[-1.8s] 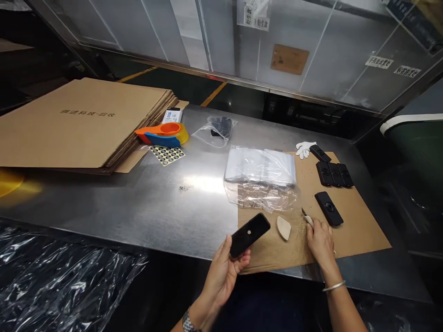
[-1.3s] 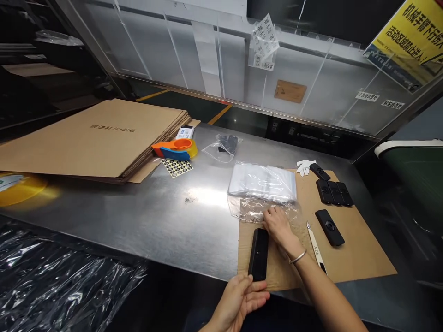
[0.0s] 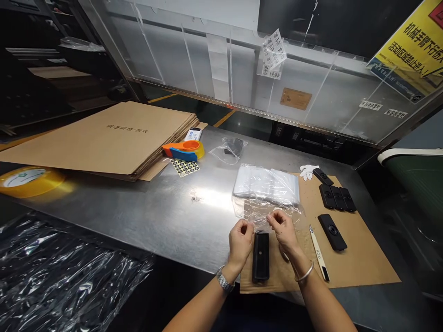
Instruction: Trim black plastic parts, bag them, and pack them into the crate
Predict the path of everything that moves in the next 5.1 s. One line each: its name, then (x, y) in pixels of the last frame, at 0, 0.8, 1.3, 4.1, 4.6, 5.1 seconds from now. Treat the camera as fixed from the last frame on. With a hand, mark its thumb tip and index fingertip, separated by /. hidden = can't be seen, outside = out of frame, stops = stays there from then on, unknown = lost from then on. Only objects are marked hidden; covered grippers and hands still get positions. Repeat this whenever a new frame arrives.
black plastic shell: hidden hidden hidden outside outside (385, 189)
small clear plastic bag: (259, 222) (241, 227) (251, 241) hidden hidden hidden
left hand: (253, 222)/(252, 231) (242, 233)/(247, 230) (247, 243)/(253, 237) unknown
right hand: (268, 215)/(269, 222) (274, 267)/(272, 273) (269, 264)/(269, 278) (337, 244)/(332, 237) outside (372, 207)/(376, 195)

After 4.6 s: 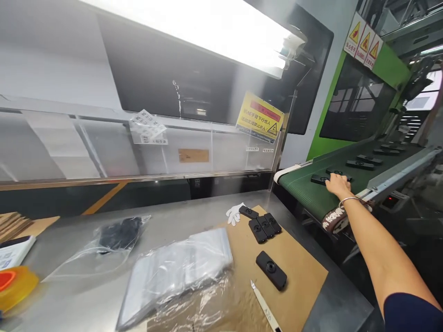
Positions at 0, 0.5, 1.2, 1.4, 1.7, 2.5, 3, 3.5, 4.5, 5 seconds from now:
black plastic shell: (323, 180) (267, 218) outside hidden hidden outside hidden outside outside outside
right hand: (326, 181)/(330, 178) (279, 226)/(278, 214) outside outside outside outside outside unknown

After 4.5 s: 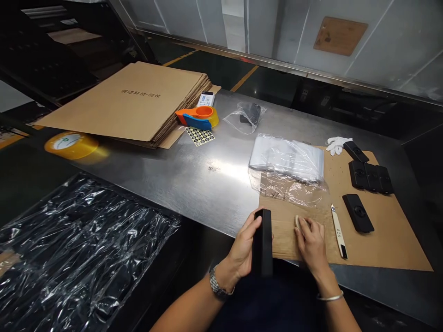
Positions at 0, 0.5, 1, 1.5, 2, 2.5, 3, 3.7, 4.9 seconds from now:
black plastic shell: (262, 243) (264, 237) (265, 243) (257, 233) (251, 227) (248, 227) (246, 226) (232, 224) (231, 224)
cream-handled utility knife: (338, 231) (338, 231) (338, 231) (341, 228) (279, 287) (272, 284) (271, 283) (270, 273) (267, 272)
left hand: (262, 217)/(265, 210) (267, 225)/(259, 207) (257, 217)/(275, 219) (243, 208)/(266, 209) (234, 203)/(260, 201) (230, 204)/(257, 201) (225, 206)/(253, 201) (203, 216)/(233, 204) (201, 221)/(232, 205)
right hand: (298, 229)/(298, 216) (275, 254)/(271, 233) (277, 246)/(269, 253) (340, 225)/(339, 225) (275, 284)/(270, 296) (267, 282)/(265, 299) (267, 282)/(268, 299) (275, 281)/(265, 252) (280, 280)/(267, 254)

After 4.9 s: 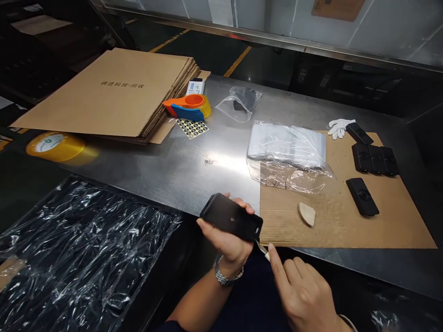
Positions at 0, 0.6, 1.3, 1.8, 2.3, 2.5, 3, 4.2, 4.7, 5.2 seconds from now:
black plastic shell: (231, 218) (243, 216) (245, 219) (246, 219) (247, 220) (247, 221) (248, 222) (252, 219) (271, 232) (280, 250)
cream-handled utility knife: (273, 263) (288, 251) (292, 244) (288, 253) (288, 253) (289, 253) (290, 252) (292, 283) (288, 253) (298, 242)
left hand: (198, 217)/(230, 197) (217, 200)/(244, 193) (221, 199)/(247, 194) (225, 196)/(251, 193) (225, 196)/(253, 194) (225, 197)/(254, 195) (227, 197)/(255, 195) (230, 197)/(260, 194) (265, 204)/(286, 214) (274, 214)/(294, 236)
right hand: (286, 271)/(271, 245) (283, 254)/(275, 249) (280, 239)/(279, 251) (287, 257)/(283, 241) (286, 258)/(283, 241) (286, 258)/(282, 243) (287, 256)/(284, 240) (278, 258)/(278, 283) (272, 257)/(284, 263) (279, 242)/(285, 242)

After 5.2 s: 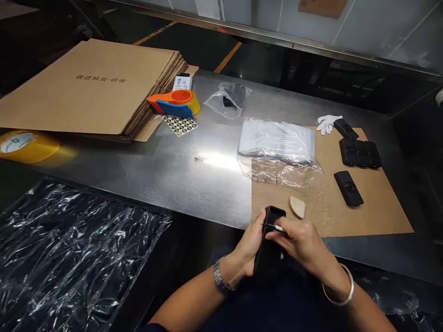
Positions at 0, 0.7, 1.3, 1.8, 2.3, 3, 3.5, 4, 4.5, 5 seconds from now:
black plastic shell: (270, 242) (270, 256) (257, 231) (254, 232) (258, 231) (262, 231) (263, 238) (268, 241) (264, 221) (271, 205)
cream-handled utility knife: (284, 231) (295, 223) (288, 246) (286, 242) (283, 231) (284, 222) (298, 223) (288, 215) (324, 202) (326, 210)
left hand: (264, 208)/(283, 227) (270, 219)/(286, 245) (240, 204)/(263, 203) (236, 211)/(256, 205) (244, 223)/(259, 213) (251, 228)/(264, 212) (249, 210)/(271, 211) (256, 210)/(273, 216) (258, 198)/(269, 204) (269, 193)/(269, 183)
right hand: (268, 234)/(275, 233) (278, 227)/(289, 237) (275, 247)/(271, 248) (272, 242)/(274, 252) (270, 226)/(287, 240) (271, 214)/(281, 235) (282, 216)/(282, 223) (271, 216)/(272, 209) (321, 199)/(321, 195) (285, 171)/(283, 171)

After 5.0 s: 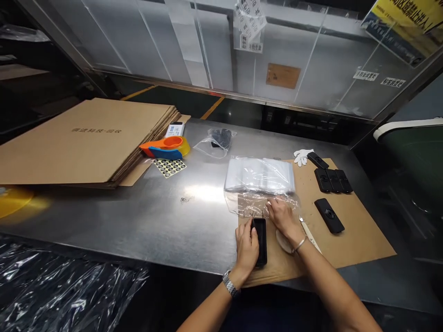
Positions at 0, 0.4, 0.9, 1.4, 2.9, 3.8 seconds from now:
black plastic shell: (259, 242) (258, 242) (257, 243) (257, 243) (261, 247) (267, 255)
small clear plastic bag: hidden hidden (273, 192) (272, 197) (247, 224) (264, 247)
left hand: (255, 229)/(255, 217) (256, 217)/(257, 208) (271, 190)/(272, 190) (269, 184)/(269, 183) (239, 227)/(244, 225) (260, 253)/(266, 246)

